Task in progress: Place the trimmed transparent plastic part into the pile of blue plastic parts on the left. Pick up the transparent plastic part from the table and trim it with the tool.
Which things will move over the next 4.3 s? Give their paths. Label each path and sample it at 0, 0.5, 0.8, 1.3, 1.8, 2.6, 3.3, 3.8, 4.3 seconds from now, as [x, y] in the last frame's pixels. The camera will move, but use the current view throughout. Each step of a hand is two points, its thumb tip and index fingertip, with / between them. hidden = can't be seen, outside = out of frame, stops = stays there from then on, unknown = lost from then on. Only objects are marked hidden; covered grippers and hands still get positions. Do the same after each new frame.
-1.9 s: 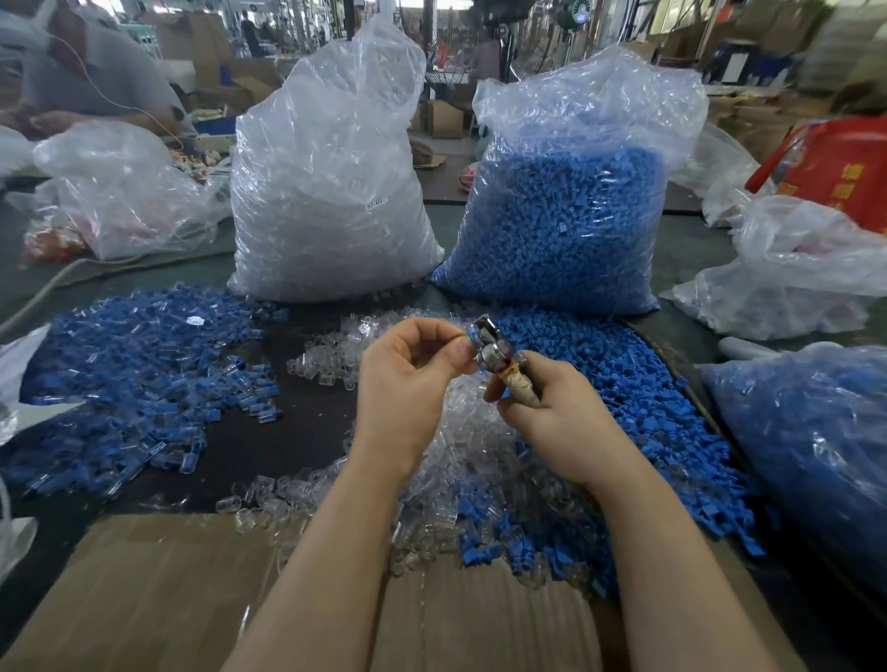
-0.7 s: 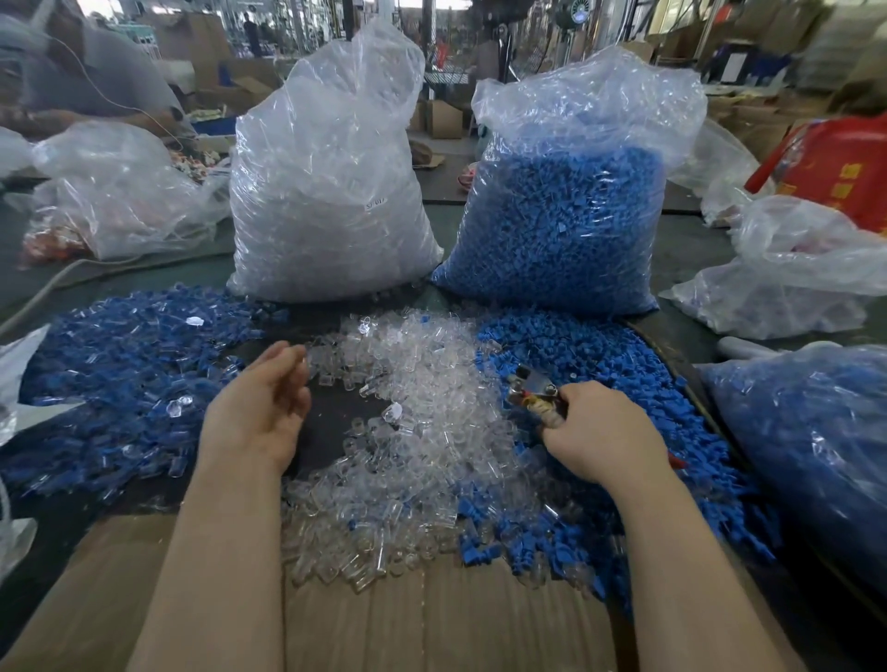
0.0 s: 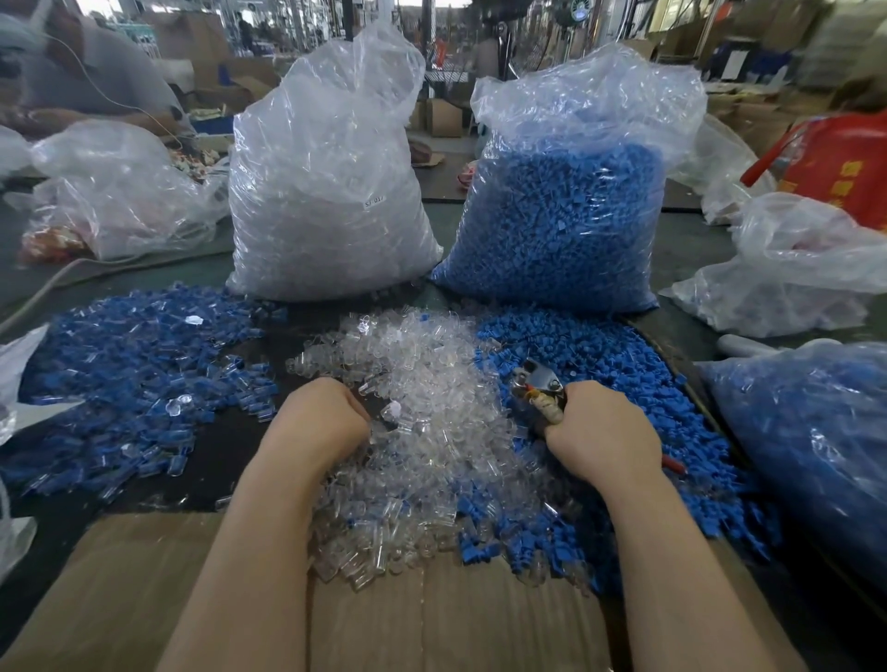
metal pliers with taped handle: [539, 395] [555, 349] [553, 335] [538, 327] [533, 327] [512, 361] [510, 362] [571, 352] [542, 396]
small transparent plastic part: hidden [417, 374] [436, 348] [483, 350] [492, 344] [480, 338] [479, 338] hidden hidden
left hand: [352, 435]/[373, 433] [425, 394]/[426, 366] [431, 343]/[431, 346] [484, 356]/[477, 347] [496, 351]/[497, 342] [476, 343]/[475, 337] [472, 344]/[473, 338] [240, 380]/[251, 365] [174, 377]/[190, 381]
right hand: [556, 421]/[567, 422] [542, 368]/[550, 371] [526, 357]/[528, 356] [498, 346]/[514, 355] [503, 347]/[508, 353] [497, 393]/[495, 385] [512, 399]/[498, 394] [558, 370]/[570, 390] [546, 422]/[566, 427]

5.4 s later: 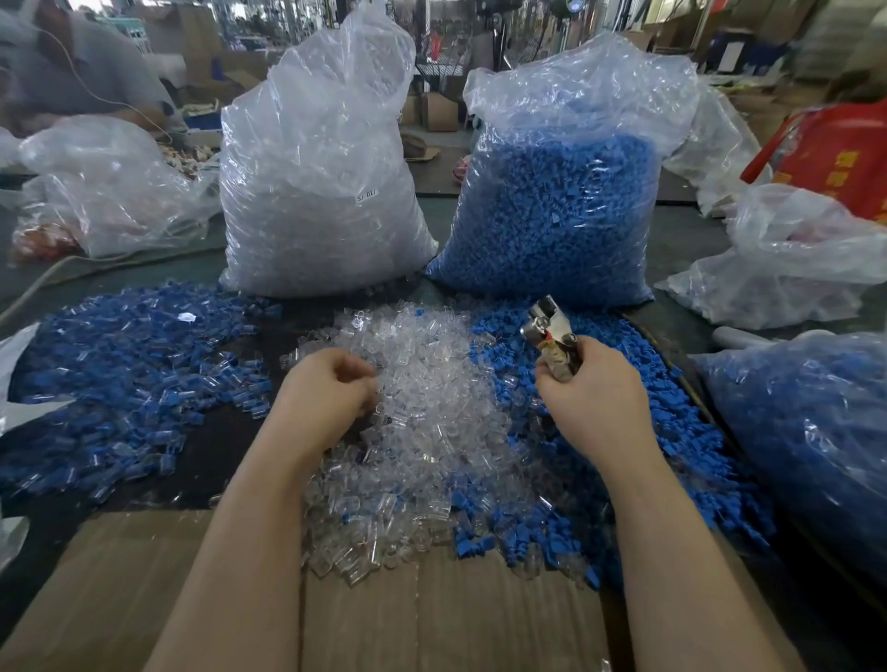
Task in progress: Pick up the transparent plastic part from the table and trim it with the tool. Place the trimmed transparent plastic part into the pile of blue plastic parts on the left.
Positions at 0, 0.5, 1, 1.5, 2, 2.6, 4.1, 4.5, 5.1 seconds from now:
metal pliers with taped handle: [552, 341] [549, 326] [542, 322] [535, 319] [529, 320] [522, 326] [504, 354] [553, 349] [527, 389]
small transparent plastic part: [376, 378] [461, 348] [483, 338] [479, 341] [489, 339] [482, 340] [456, 332] hidden hidden
left hand: [371, 381]/[377, 376] [455, 349]/[457, 345] [482, 340]/[486, 333] [475, 342]/[473, 340] [489, 344]/[492, 342] [473, 341]/[475, 338] [441, 335]/[444, 330] unknown
right hand: [539, 363]/[553, 373] [525, 351]/[520, 344] [510, 341]/[520, 353] [502, 338]/[514, 350] [499, 340]/[510, 348] [497, 352]/[495, 352] [505, 385]/[506, 385] [543, 367]/[556, 382] [532, 411]/[547, 416]

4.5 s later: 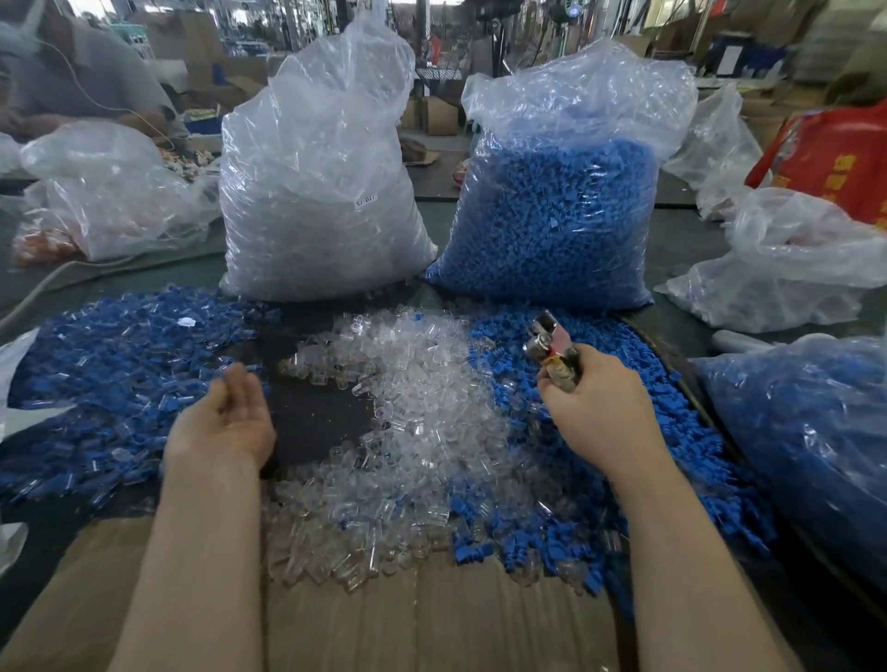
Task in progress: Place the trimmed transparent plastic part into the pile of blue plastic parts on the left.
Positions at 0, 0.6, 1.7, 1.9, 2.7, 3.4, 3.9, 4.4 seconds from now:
metal pliers with taped handle: [553, 353] [527, 393] [538, 361] [541, 350] [543, 320] [526, 324] [513, 351] [509, 358]
small transparent plastic part: hidden hidden [396, 417] [394, 399] [470, 340] [486, 339] [473, 333] [477, 334]
right hand: [543, 371]/[556, 386] [532, 415]/[547, 420] [534, 384]/[552, 392] [526, 369]/[542, 377] [502, 339]/[515, 349] [496, 347]/[502, 353] [497, 381]/[494, 377] [495, 386]/[493, 388]

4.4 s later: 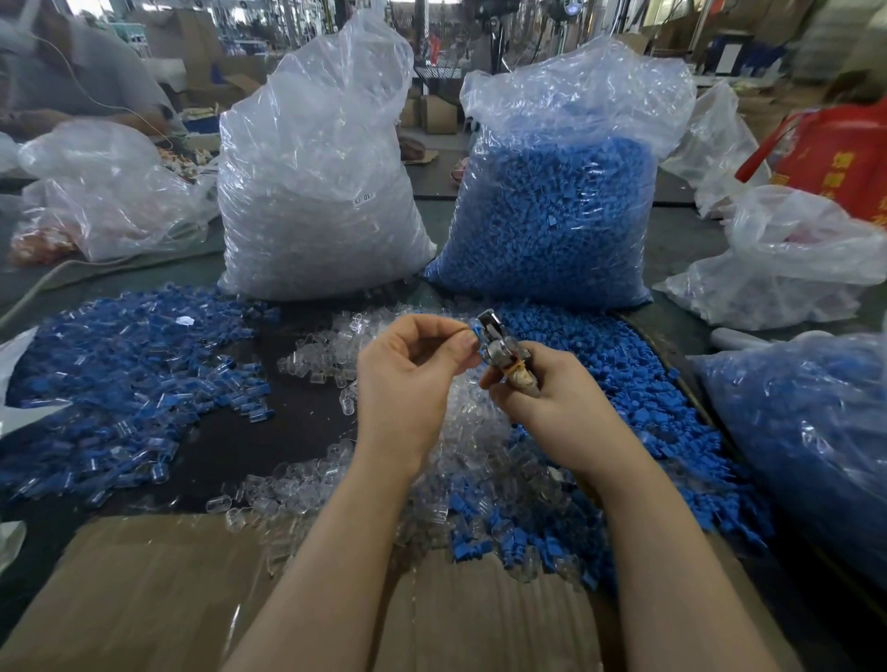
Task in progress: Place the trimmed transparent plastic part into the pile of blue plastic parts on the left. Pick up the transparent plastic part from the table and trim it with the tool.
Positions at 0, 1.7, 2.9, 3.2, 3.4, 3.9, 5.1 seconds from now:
metal pliers with taped handle: [506, 356] [549, 383] [550, 354] [552, 338] [549, 335] [548, 331] [531, 323]
small transparent plastic part: hidden hidden [365, 367] [417, 365] [433, 358] [437, 356] [470, 350]
left hand: [470, 339]/[469, 333] [233, 350]/[245, 344] [369, 371]/[371, 350] [424, 376]/[420, 353] [443, 370]/[434, 349] [442, 368]/[438, 347] [470, 368]/[473, 345]
right hand: [492, 384]/[490, 386] [558, 403]/[567, 407] [541, 373]/[560, 377] [525, 362]/[547, 355] [519, 356]/[537, 352] [518, 357]/[526, 349] [495, 350]/[496, 341]

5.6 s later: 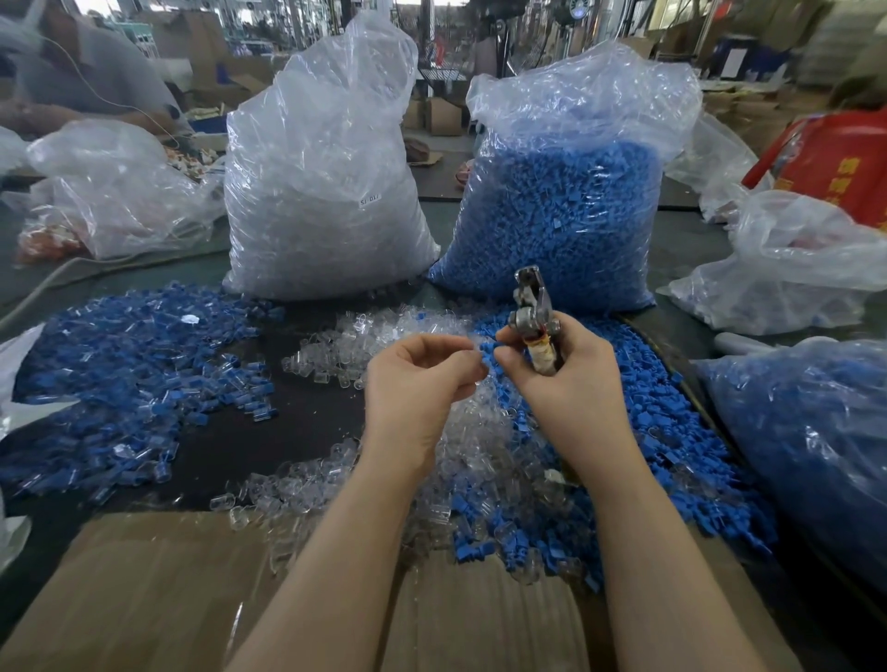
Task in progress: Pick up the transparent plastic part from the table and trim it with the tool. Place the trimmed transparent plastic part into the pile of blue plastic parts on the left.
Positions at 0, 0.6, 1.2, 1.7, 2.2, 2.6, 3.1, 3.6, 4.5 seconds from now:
metal pliers with taped handle: [535, 323] [531, 320] [522, 330] [503, 352] [504, 352] [501, 350] [539, 347] [513, 358] [554, 349]
small transparent plastic part: [477, 348] [483, 341] [470, 333] [473, 330] [475, 331] [474, 329] hidden hidden hidden
left hand: [479, 362]/[473, 348] [487, 351]/[490, 331] [467, 338]/[466, 331] [468, 338]/[470, 329] [471, 337]/[472, 328] [471, 335]/[472, 327] [223, 375]/[230, 364] [387, 327]/[394, 336] [408, 349]/[400, 344]
right hand: [495, 349]/[500, 341] [495, 347]/[497, 343] [493, 361]/[490, 353] [483, 382]/[486, 375] [487, 380]/[486, 381] [494, 380]/[487, 379] [524, 368]/[536, 381] [510, 375]/[530, 388] [577, 393]/[592, 387]

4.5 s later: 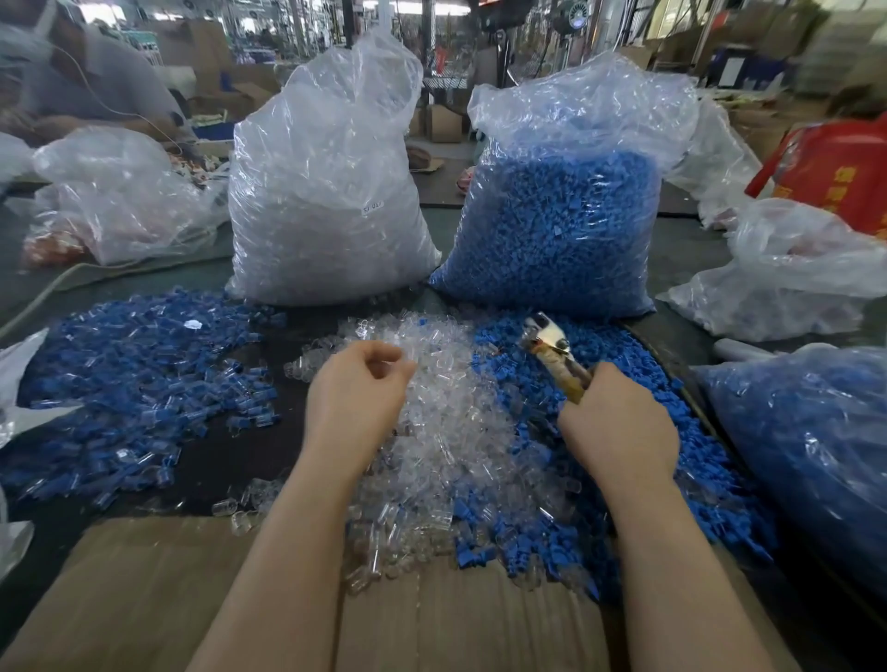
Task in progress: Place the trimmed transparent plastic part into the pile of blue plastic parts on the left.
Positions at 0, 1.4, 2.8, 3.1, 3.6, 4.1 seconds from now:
metal pliers with taped handle: [554, 355] [531, 385] [538, 383] [546, 379] [526, 407] [518, 405]
small transparent plastic part: [407, 358] [417, 392] [417, 380] [414, 354] [406, 343] [413, 347]
left hand: [409, 355]/[401, 350] [417, 413]/[425, 382] [417, 388]/[415, 382] [413, 352]/[410, 353] [408, 338]/[400, 347] [415, 353]/[410, 347]
right hand: [577, 399]/[592, 393] [544, 425]/[558, 431] [558, 423]/[567, 427] [549, 415]/[563, 425] [537, 442]/[553, 445] [538, 443]/[551, 441]

